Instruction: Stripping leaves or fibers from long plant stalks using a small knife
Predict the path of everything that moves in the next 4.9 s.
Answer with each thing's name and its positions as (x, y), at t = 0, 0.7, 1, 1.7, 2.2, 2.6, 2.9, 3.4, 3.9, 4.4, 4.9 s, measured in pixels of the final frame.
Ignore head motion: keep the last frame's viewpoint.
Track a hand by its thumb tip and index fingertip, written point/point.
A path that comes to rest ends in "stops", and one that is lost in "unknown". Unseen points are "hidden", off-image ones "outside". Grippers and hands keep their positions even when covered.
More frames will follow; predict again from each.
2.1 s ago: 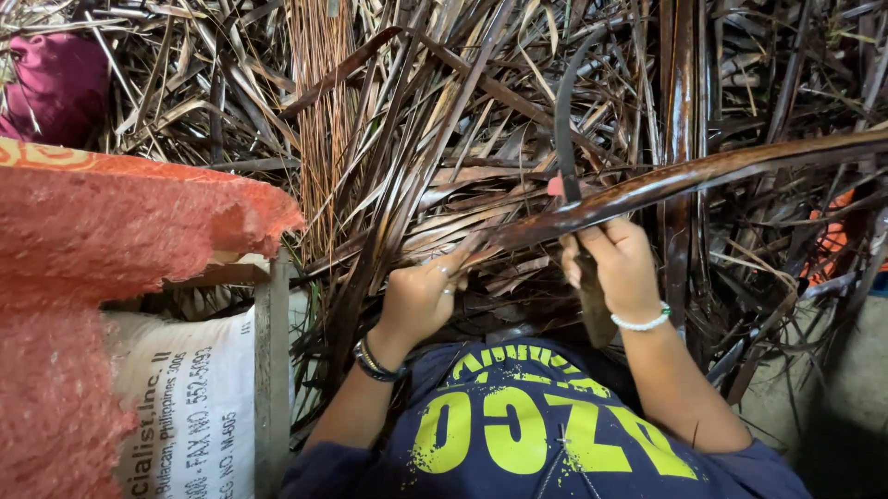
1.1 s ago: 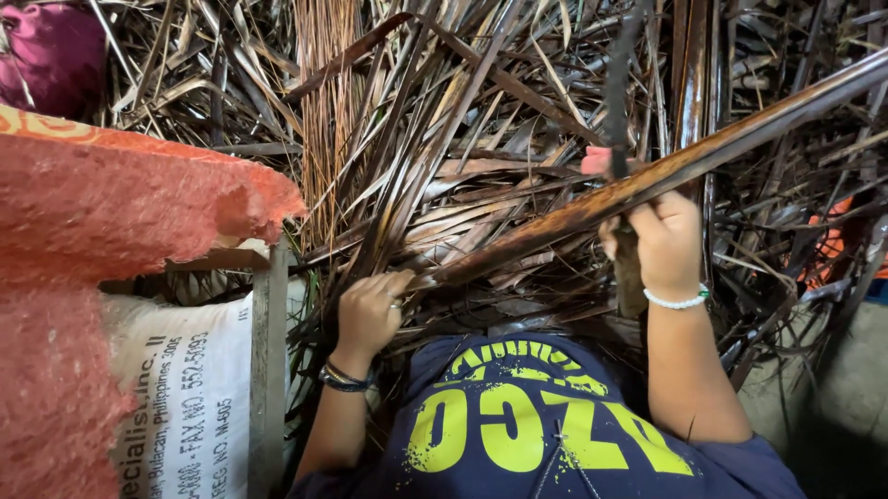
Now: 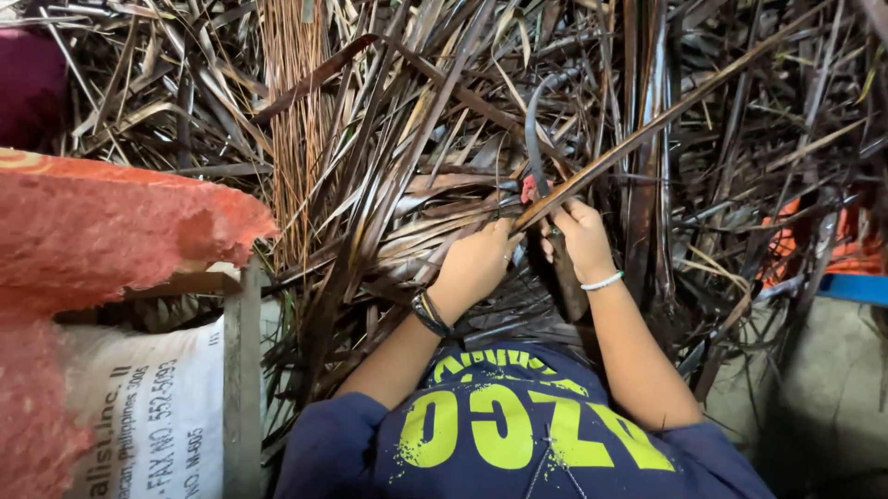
curved knife with wooden handle: (542, 191) (547, 189) (555, 192) (790, 242) (697, 214) (553, 230) (679, 218) (726, 210) (554, 226) (599, 214) (615, 210)
long brown palm leaf with thin midrib: (652, 128) (594, 174) (574, 180) (563, 210) (613, 206) (633, 208) (596, 222) (592, 216) (636, 208) (651, 201) (666, 187)
brown strip of palm leaf: hidden hidden hidden (399, 132) (495, 139) (452, 182) stops
left hand: (515, 246)/(503, 229) (398, 294)/(401, 283) (348, 328)/(355, 315) (325, 239)/(329, 210) (443, 196)/(453, 187) (484, 260)/(501, 252) (462, 265)/(464, 254) (421, 260)/(443, 245) (491, 265)/(490, 258) (486, 270)/(491, 262) (519, 298)/(515, 282)
right hand: (548, 204)/(541, 213) (553, 201)/(550, 209) (556, 196)/(553, 203) (807, 227)/(792, 225) (693, 229)/(685, 226) (573, 256)/(558, 255) (689, 222)/(672, 234) (729, 214)/(739, 181) (565, 254)/(550, 248) (597, 242)/(587, 205) (601, 246)/(594, 217)

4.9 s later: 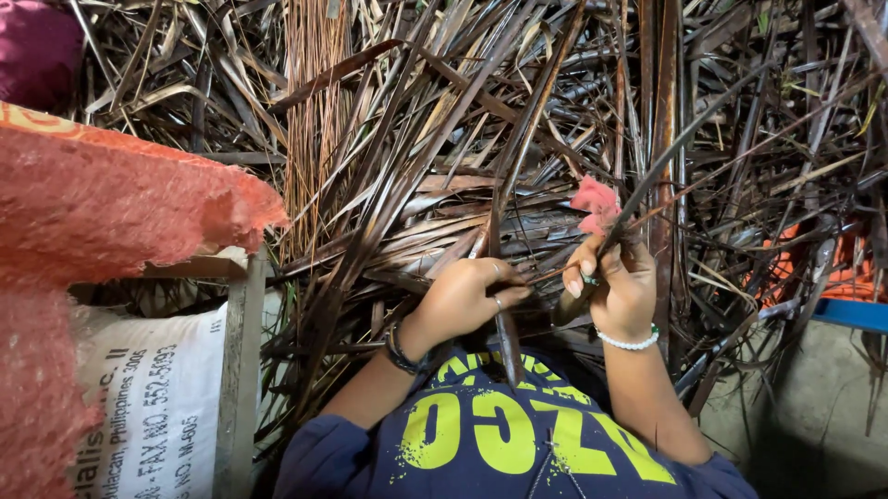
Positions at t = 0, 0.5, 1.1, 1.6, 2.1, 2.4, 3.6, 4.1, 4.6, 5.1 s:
curved knife with wooden handle: (627, 215) (717, 243) (685, 203) (587, 217) (531, 247) (531, 248) (515, 261) (580, 236) (632, 212) (575, 237)
long brown palm leaf with thin midrib: (680, 194) (662, 249) (676, 216) (653, 207) (636, 211) (661, 222) (642, 194) (620, 195) (616, 194) (606, 197)
left hand: (530, 296)/(526, 280) (523, 313)/(520, 312) (541, 310)/(549, 258) (516, 274)/(542, 264) (525, 267)/(521, 279) (511, 258)/(524, 264) (499, 263)/(512, 253) (482, 261)/(497, 246) (470, 260)/(483, 247) (473, 279)/(483, 269)
right hand: (611, 250)/(606, 221) (734, 213)/(709, 188) (682, 216)/(676, 198) (597, 247)/(575, 225) (550, 278)/(526, 243) (548, 276)/(525, 253) (534, 285)/(513, 249) (576, 247)/(558, 209) (630, 229)/(616, 200) (584, 252)/(569, 231)

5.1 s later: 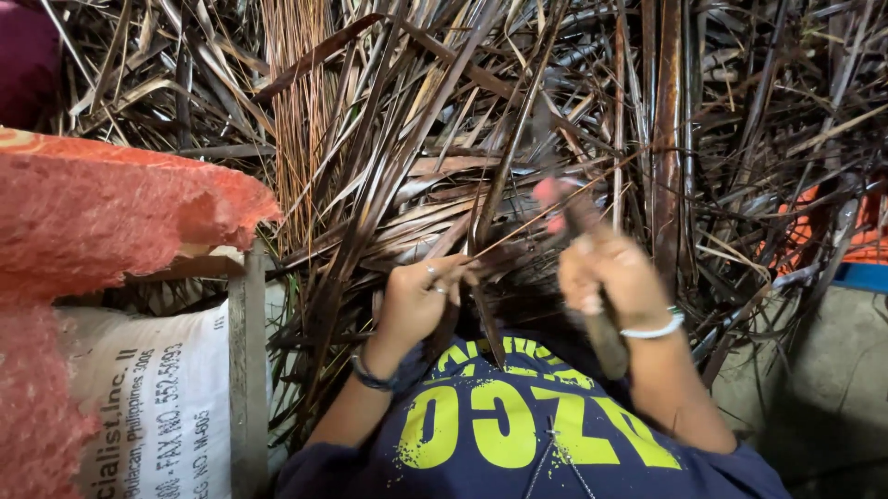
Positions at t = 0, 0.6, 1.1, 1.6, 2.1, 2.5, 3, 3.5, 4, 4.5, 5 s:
curved knife with wooden handle: (572, 222) (575, 217) (616, 195) (604, 201) (645, 177) (601, 201) (795, 169) (749, 174) (522, 236) (622, 199) (585, 219)
long brown palm leaf with thin midrib: (604, 177) (624, 171) (629, 167) (594, 184) (584, 191) (568, 201) (576, 221) (561, 209) (587, 187) (558, 215) (612, 192)
left hand: (467, 270)/(477, 259) (433, 275)/(441, 262) (432, 281)/(440, 268) (420, 279)/(426, 269) (410, 294)/(422, 294) (403, 297)/(415, 308) (309, 311)/(319, 311) (345, 283)/(351, 279) (441, 278)/(450, 277) (387, 302)/(393, 295) (479, 279)/(485, 270)
right hand: (581, 237)/(564, 215) (583, 242)/(568, 199) (620, 213)/(602, 176) (612, 221)/(595, 180) (642, 206)/(635, 163) (605, 222)/(601, 168) (803, 161)/(796, 150) (753, 208)/(732, 219) (542, 265)/(519, 240) (625, 228)/(607, 200) (597, 248)/(585, 205)

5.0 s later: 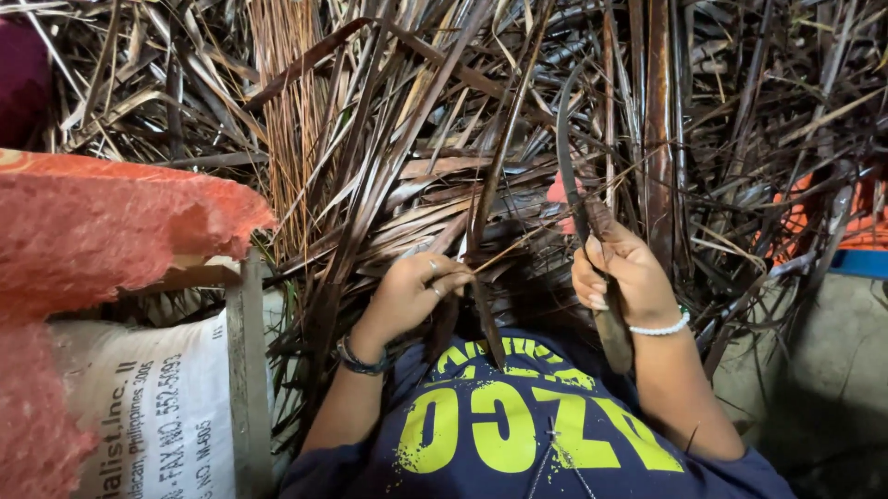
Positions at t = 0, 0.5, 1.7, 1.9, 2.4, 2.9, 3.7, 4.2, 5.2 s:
curved knife with wooden handle: (577, 215) (565, 223) (538, 250) (617, 227) (640, 198) (550, 220) (532, 220) (541, 217) (552, 211)
long brown palm leaf with thin midrib: (604, 187) (603, 179) (289, 234) (484, 234) (569, 224) (534, 217) (521, 207) (524, 211) (488, 224)
left hand: (474, 279)/(480, 270) (456, 282)/(460, 276) (413, 220)/(395, 219) (492, 247)/(481, 246) (540, 280)/(544, 250) (511, 244)/(524, 242) (499, 240)/(513, 233) (483, 265)/(487, 253) (439, 287)/(453, 292)
right hand: (591, 244)/(577, 201) (583, 244)/(566, 209) (547, 296)/(526, 257) (606, 253)/(612, 209) (638, 232)/(620, 217) (561, 246)/(541, 206) (538, 224)/(525, 194) (547, 218)/(535, 189) (560, 216)/(549, 186)

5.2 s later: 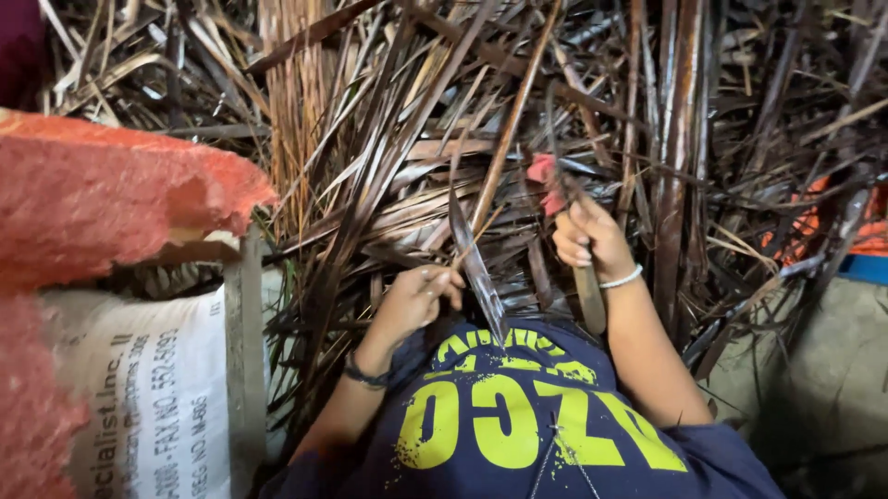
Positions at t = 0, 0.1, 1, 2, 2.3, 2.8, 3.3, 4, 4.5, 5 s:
curved knife with wooden handle: (566, 201) (556, 199) (560, 208) (556, 210) (553, 212) (599, 183) (605, 185) (601, 187) (585, 194) (573, 190)
long brown palm leaf with thin midrib: (499, 211) (514, 210) (533, 206) (536, 211) (537, 213) (413, 222) hidden hidden hidden hidden
left hand: (445, 273)/(459, 279) (462, 264)/(474, 271) (481, 265)/(488, 271) (486, 258)/(491, 254) (477, 267)/(482, 272) (314, 266)/(327, 263) unknown
right hand: (574, 207)/(565, 174) (568, 212)/(556, 183) (569, 210)/(558, 179) (569, 226)/(547, 182) (569, 226)/(555, 192) (603, 192)/(609, 190) (609, 192)/(615, 214) (599, 201)/(605, 176) (594, 187)/(594, 170) (575, 189)/(580, 156)

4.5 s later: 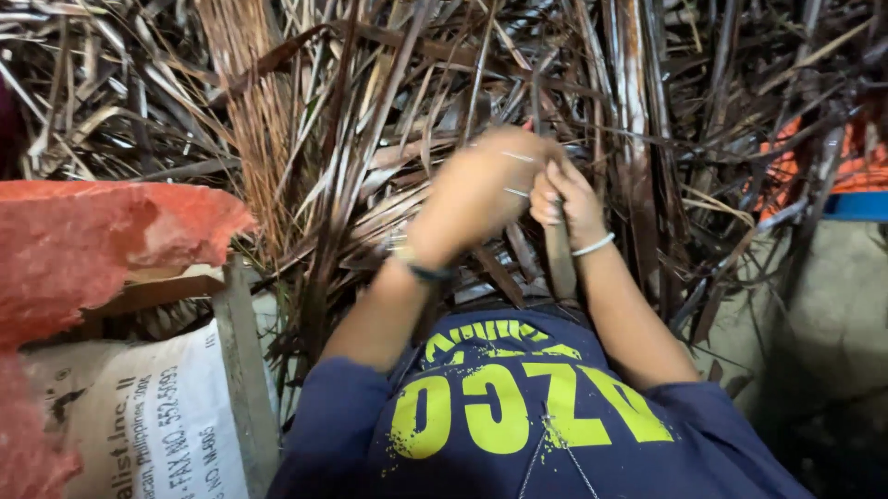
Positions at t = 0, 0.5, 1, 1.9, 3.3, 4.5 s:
curved knife with wooden handle: (545, 173) (536, 171) (534, 165) (553, 175) (481, 219) (484, 221)
long brown palm leaf: (635, 118) (638, 118) (634, 77) (507, 15) (662, 134) (661, 155)
left hand: (517, 171)/(545, 139) (663, 265)/(653, 245) (651, 224)/(623, 170) (443, 167)/(480, 183) (479, 219)/(481, 236) (463, 235)/(475, 227)
right hand: (553, 165)/(549, 148) (538, 169)/(537, 136) (544, 169)/(543, 138) (561, 178)/(551, 146) (510, 243)/(494, 250) (507, 251)/(513, 284)

